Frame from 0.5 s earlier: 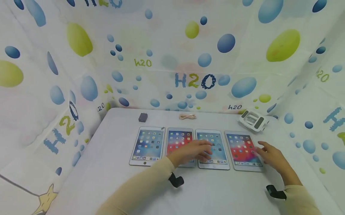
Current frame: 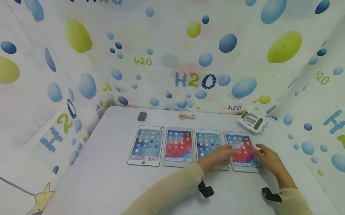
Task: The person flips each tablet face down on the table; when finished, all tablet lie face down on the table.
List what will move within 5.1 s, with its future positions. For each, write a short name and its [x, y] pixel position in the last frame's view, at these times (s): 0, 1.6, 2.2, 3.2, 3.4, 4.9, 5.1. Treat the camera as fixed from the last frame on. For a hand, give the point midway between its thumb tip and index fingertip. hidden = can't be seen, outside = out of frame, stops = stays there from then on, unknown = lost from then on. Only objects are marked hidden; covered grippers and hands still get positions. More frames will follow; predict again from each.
gold tablet with red wallpaper: [241, 150] [239, 142] [236, 140] [241, 146] [241, 148] [242, 151] [242, 151]
left hand: [231, 150] [240, 148] [236, 150] [231, 158] [230, 158] [195, 146] [196, 147]

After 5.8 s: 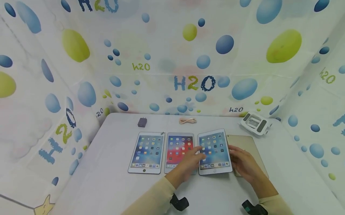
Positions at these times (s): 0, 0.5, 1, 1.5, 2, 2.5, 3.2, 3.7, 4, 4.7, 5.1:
gold tablet with blue wallpaper: [215, 152] [212, 149] [209, 146] [212, 144] [212, 147] [214, 150] [212, 153] stops
left hand: [201, 151] [206, 152] [210, 149] [206, 148] [200, 148] [198, 155] [200, 160] [201, 159] [203, 165] [165, 158] [165, 157]
right hand: [225, 148] [216, 150] [208, 150] [207, 151] [211, 159] [215, 162] [215, 165] [215, 166] [216, 167] [196, 154] [191, 156]

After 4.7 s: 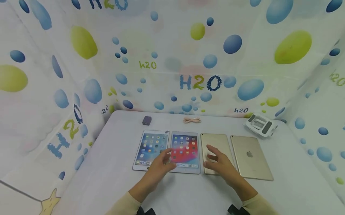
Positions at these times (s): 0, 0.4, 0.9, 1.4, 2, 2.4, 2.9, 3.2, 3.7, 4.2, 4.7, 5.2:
gold tablet with red wallpaper: [185, 152] [185, 152] [185, 152] [186, 149] [184, 146] [182, 143] [181, 143] [181, 143] [183, 146] [184, 148] stops
left hand: [170, 157] [169, 156] [171, 154] [174, 151] [180, 145] [178, 142] [174, 139] [170, 137] [167, 144] [166, 150] [169, 152] [169, 149]
right hand: [201, 154] [196, 156] [196, 153] [196, 151] [185, 149] [179, 151] [176, 155] [177, 156] [183, 155] [185, 156] [186, 156] [187, 152]

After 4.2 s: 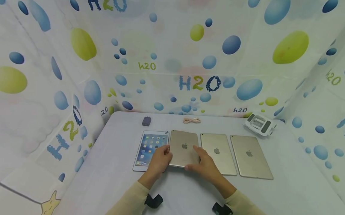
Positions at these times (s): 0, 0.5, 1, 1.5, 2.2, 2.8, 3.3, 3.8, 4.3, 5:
gold tablet with blue wallpaper and corner sticker: [152, 150] [152, 150] [152, 150] [152, 150] [152, 150] [152, 150] [153, 150] [152, 145] [148, 143] [146, 139]
left hand: [166, 150] [169, 152] [169, 149] [168, 148] [145, 146] [139, 148] [140, 148] [144, 148] [144, 144] [142, 142]
right hand: [185, 156] [186, 157] [188, 153] [188, 153] [168, 153] [159, 153] [161, 152] [155, 150] [148, 148] [142, 149]

